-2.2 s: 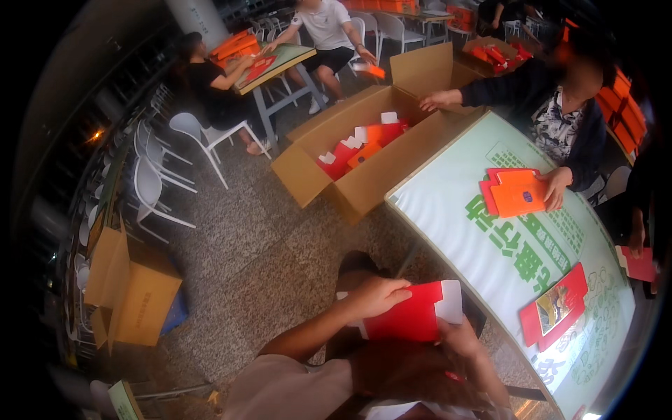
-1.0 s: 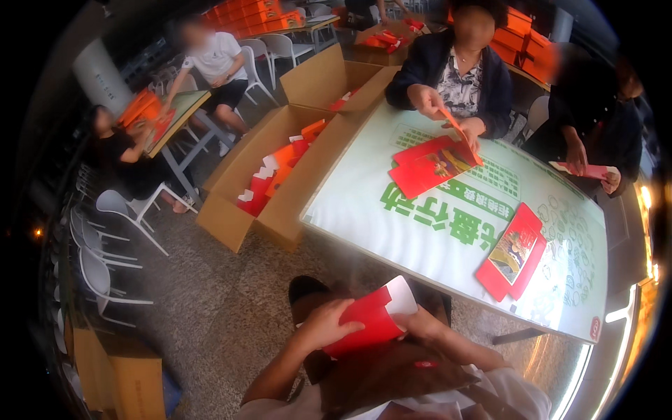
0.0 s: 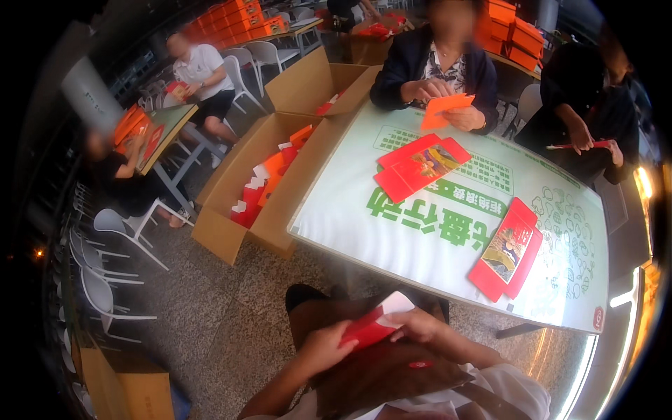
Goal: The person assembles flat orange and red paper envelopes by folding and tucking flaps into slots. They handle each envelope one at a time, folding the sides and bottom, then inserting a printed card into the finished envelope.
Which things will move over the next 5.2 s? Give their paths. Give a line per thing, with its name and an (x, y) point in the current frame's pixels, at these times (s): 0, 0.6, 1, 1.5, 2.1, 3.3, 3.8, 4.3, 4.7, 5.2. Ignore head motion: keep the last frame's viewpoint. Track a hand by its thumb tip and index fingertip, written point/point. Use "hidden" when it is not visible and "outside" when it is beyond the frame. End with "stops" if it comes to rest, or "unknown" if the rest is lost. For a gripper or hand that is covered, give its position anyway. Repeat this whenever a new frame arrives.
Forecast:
red paper box envelope: (373, 324) (350, 287) (342, 253) (324, 244) (301, 217) (292, 228) (291, 234) (314, 216) (293, 209) (287, 222)
left hand: (357, 343)/(350, 322) (333, 308)/(334, 294) (332, 298)/(330, 286) (316, 276)/(314, 259) (295, 248)/(287, 233) (305, 272)/(303, 264) (307, 275)/(307, 265) (325, 268)/(322, 260) (321, 260)/(307, 245) (283, 260)/(242, 227)
right hand: (390, 315)/(381, 315) (365, 297)/(358, 286) (357, 270)/(352, 265) (342, 243)/(336, 230) (320, 228)/(315, 207) (420, 121)/(414, 102) (493, 134)/(489, 101) (342, 209)/(344, 164) (319, 246)/(324, 179) (316, 253)/(314, 216)

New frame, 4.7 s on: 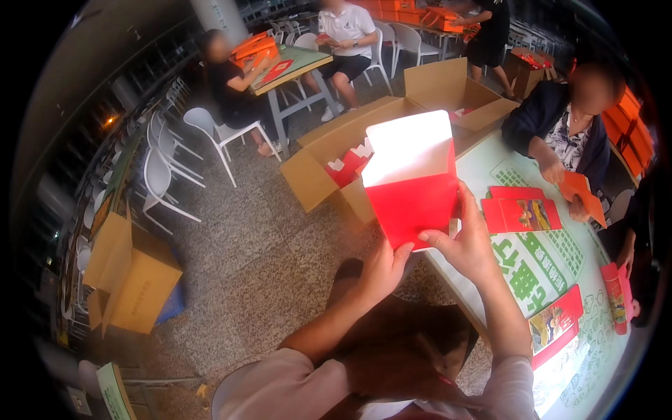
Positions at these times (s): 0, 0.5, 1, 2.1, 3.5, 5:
red paper box envelope: (413, 189) (407, 197) (410, 244) (402, 281) (413, 294) (390, 262)
left hand: (411, 246)/(404, 227) (391, 228)/(364, 181) (386, 245)/(368, 199) (376, 266)/(373, 246) (393, 235)/(405, 231) (372, 219)/(377, 220)
right hand: (423, 233)/(454, 178) (418, 237)/(428, 205) (431, 232)/(443, 190) (420, 258)/(431, 256) (434, 233)/(428, 233) (445, 229)/(443, 227)

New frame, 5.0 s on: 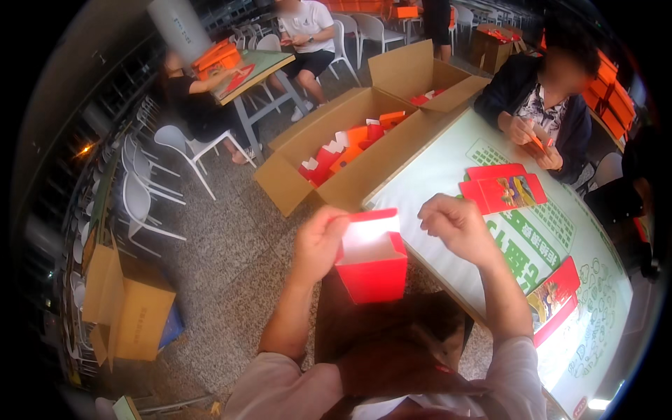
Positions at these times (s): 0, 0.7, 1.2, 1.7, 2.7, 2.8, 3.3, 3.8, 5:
red paper box envelope: (372, 262) (383, 256) (389, 258) (389, 245) (389, 261) (385, 264) (373, 298) (395, 294) (399, 284)
left hand: (347, 221)/(352, 221) (328, 213)/(331, 205) (333, 223)/(340, 212) (352, 229)/(358, 197) (374, 240)/(356, 194) (366, 241)/(350, 201) (368, 271)/(369, 240) (383, 264)/(377, 234) (397, 258)/(393, 225)
right hand: (424, 222)/(421, 220) (394, 241)/(390, 209) (398, 234)/(394, 198) (405, 229)/(412, 184) (409, 229)/(412, 195) (402, 232)/(406, 198) (391, 233)/(379, 237) (413, 246)/(401, 238) (426, 241)/(404, 223)

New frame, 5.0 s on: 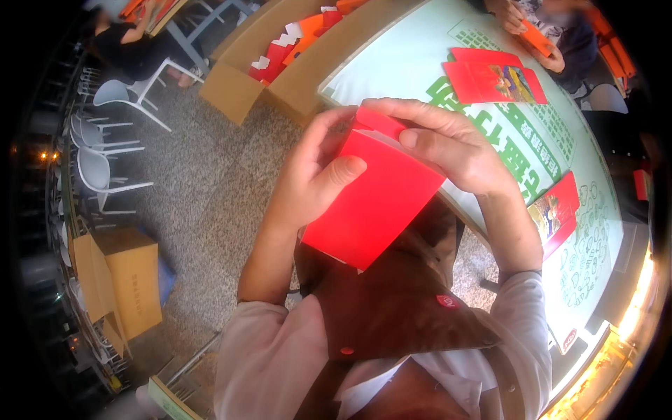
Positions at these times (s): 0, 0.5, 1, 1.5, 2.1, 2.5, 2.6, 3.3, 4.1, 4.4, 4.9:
red paper box envelope: (374, 195) (371, 198) (372, 195) (369, 207) (365, 207) (380, 185) (384, 185) (370, 176) (368, 206) (364, 211) (358, 220)
left hand: (368, 160)/(358, 113) (366, 161)/(357, 114) (373, 156)/(363, 110) (361, 152)/(362, 122) (361, 145)/(364, 127) (353, 122)/(353, 110) (353, 128)/(352, 116) (324, 129)/(317, 113) (304, 161)/(328, 146) (309, 161)/(329, 152) (325, 197)/(317, 166)
right hand: (407, 133)/(373, 109) (410, 150)/(371, 123) (400, 136)/(372, 117) (394, 152)/(368, 135) (392, 148)/(370, 133) (402, 117)/(391, 108) (400, 115)/(391, 110) (391, 125)/(389, 88) (372, 167)/(370, 124) (375, 161)/(367, 138) (370, 177)/(362, 154)

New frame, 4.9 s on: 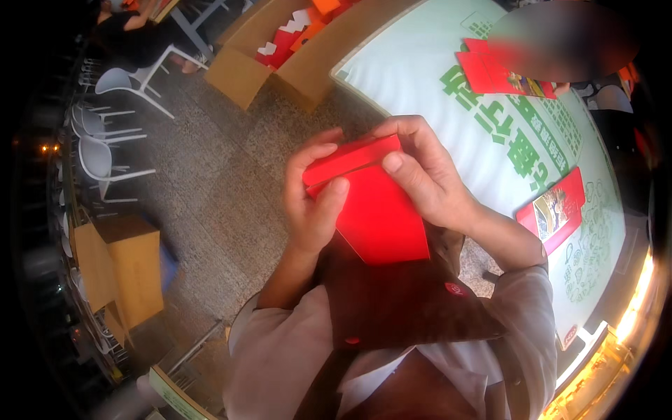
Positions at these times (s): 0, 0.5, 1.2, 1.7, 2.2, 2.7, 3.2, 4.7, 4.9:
red paper box envelope: (373, 202) (374, 200) (381, 201) (381, 200) (384, 199) (383, 198) (383, 197) (274, 23) (292, 11)
left hand: (339, 178)/(331, 147) (336, 174)/(330, 146) (340, 174)/(346, 154) (341, 178)/(345, 153) (353, 182)/(344, 153) (337, 167)/(355, 152) (340, 168)/(348, 153) (243, 40)/(255, 37) (285, 32)/(273, 24)
right hand: (386, 158)/(378, 135) (397, 145)/(374, 137) (401, 145)/(384, 139) (401, 145)/(386, 141) (400, 149)/(389, 147) (391, 148)/(389, 146) (386, 144)/(382, 144) (376, 136)/(380, 109) (387, 161)/(391, 131)

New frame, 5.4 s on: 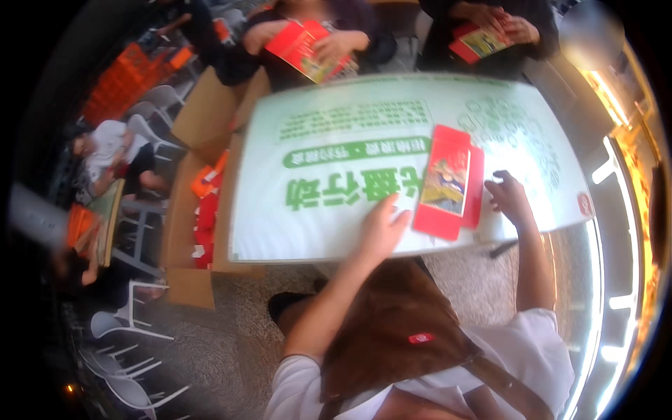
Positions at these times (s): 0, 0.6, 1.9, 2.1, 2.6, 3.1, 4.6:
red paper box envelope with printed picture: (447, 183) (413, 173) (327, 174) (308, 185) (291, 290) (309, 275) (281, 231)
left hand: (401, 211)/(391, 194) (407, 200)/(391, 182) (319, 206)/(312, 178) (294, 202)/(299, 185) (281, 260)/(310, 246) (302, 306)/(322, 241) (298, 248)/(280, 234)
right hand: (485, 182)/(491, 175) (449, 169)/(447, 171) (371, 194)/(374, 159) (354, 250)/(344, 212) (343, 294)/(311, 272) (339, 300)/(334, 277) (326, 259)/(315, 198)

